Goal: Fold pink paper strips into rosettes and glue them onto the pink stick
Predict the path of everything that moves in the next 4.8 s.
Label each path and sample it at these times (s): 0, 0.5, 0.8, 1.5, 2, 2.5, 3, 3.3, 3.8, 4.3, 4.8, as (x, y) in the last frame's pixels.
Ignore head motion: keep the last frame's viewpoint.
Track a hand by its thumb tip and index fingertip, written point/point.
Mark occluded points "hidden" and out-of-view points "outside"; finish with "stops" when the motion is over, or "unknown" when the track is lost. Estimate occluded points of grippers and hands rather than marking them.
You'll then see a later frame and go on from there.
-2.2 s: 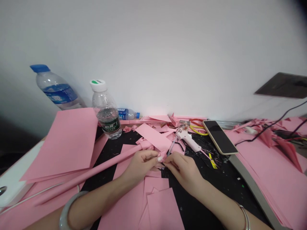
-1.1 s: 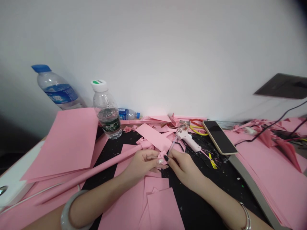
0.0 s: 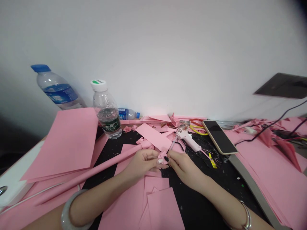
small folded pink paper piece: (163, 158) (163, 158) (163, 156) (165, 161) (163, 161) (160, 158) (159, 158) (159, 159) (161, 166) stops
left hand: (165, 160)/(163, 161) (166, 161)/(164, 161) (164, 157)/(164, 158) (170, 164)/(169, 161) (169, 167)/(166, 167) (166, 159)/(164, 161) (164, 158)/(161, 166) (162, 161)/(158, 171) (166, 171)/(171, 176) (167, 165)/(168, 170) (168, 170)/(168, 177)
right hand: (168, 157)/(172, 166) (168, 160)/(172, 168) (170, 158)/(170, 164) (172, 155)/(174, 162) (169, 158)/(170, 165) (170, 160)/(166, 157) (167, 162)/(163, 157) (166, 162)/(161, 161) (167, 165)/(166, 171) (171, 163)/(163, 168) (168, 162)/(166, 163)

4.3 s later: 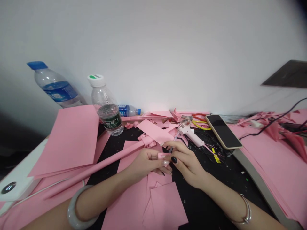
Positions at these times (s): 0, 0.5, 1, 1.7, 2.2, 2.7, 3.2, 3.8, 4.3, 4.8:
small folded pink paper piece: (165, 158) (165, 160) (165, 164) (164, 156) (163, 156) (160, 161) (161, 158) (162, 162) stops
left hand: (170, 161)/(171, 166) (170, 165)/(171, 172) (171, 170)/(171, 174) (164, 152)/(164, 147) (164, 155)/(163, 147) (163, 160)/(163, 151) (160, 157)/(160, 150) (164, 161)/(161, 159) (164, 161)/(159, 160) (163, 161)/(158, 159)
right hand: (174, 158)/(165, 163) (170, 158)/(169, 159) (168, 161)/(172, 171) (169, 159)/(165, 154) (166, 159)/(163, 157) (164, 165)/(160, 163) (168, 158)/(168, 162) (169, 156)/(170, 160) (168, 157)/(170, 161) (167, 158)/(171, 164)

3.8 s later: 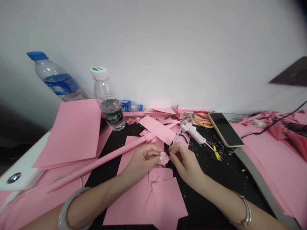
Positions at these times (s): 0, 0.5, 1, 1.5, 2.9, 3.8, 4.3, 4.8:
right hand: (171, 153)/(172, 157) (170, 153)/(172, 157) (169, 154)/(173, 160) (171, 151)/(175, 161) (171, 152)/(175, 159) (168, 158)/(168, 161) (168, 154)/(172, 162) (168, 155)/(175, 164)

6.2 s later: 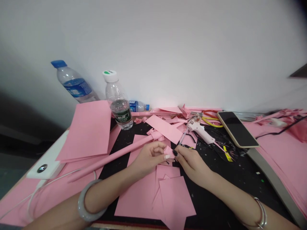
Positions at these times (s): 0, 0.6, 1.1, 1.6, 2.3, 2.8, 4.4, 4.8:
small folded pink paper piece: (169, 153) (168, 154) (167, 153) (168, 156) (169, 157) (171, 159) (170, 164) (171, 164)
left hand: (172, 156)/(169, 151) (173, 157)/(169, 155) (172, 153)/(169, 157) (170, 160)/(173, 166) (175, 161)/(175, 163) (177, 162)/(176, 166) (177, 171)/(173, 176) unknown
right hand: (176, 153)/(180, 162) (176, 153)/(176, 160) (175, 155)/(170, 150) (173, 158)/(171, 160) (179, 158)/(170, 162) (182, 155)/(174, 158) (174, 161)/(181, 171) (174, 163)/(182, 172)

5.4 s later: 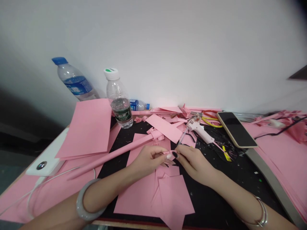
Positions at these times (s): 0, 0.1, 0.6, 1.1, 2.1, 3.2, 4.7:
small folded pink paper piece: (170, 155) (170, 155) (171, 155) (171, 153) (171, 152) (173, 149) (171, 154)
left hand: (172, 155)/(174, 158) (171, 153)/(174, 157) (171, 154)/(175, 158) (171, 153)/(172, 156) (170, 155)/(174, 153) (167, 148)/(173, 150) (169, 157)/(169, 155)
right hand: (177, 153)/(180, 162) (177, 152)/(180, 161) (177, 151)/(177, 159) (177, 152)/(178, 151) (177, 152)/(175, 154) (176, 147)/(177, 152) (173, 155)/(173, 158)

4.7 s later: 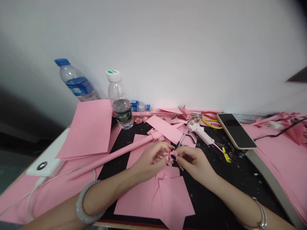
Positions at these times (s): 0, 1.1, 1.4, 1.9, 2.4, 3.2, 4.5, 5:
small folded pink paper piece: (172, 155) (172, 154) (171, 155) (170, 155) (170, 156) (170, 155) (169, 163) (169, 164)
left hand: (170, 158)/(170, 156) (167, 158)/(169, 162) (168, 159)/(169, 159) (167, 162)/(168, 160) (166, 156)/(168, 157) (169, 154)/(165, 150) (170, 172)/(178, 152) (173, 174)/(179, 153)
right hand: (174, 156)/(173, 159) (177, 155)/(176, 157) (176, 157)/(174, 158) (175, 158)/(171, 157) (172, 163)/(169, 153) (176, 154)/(177, 161) (172, 164)/(176, 173) (172, 164)/(177, 173)

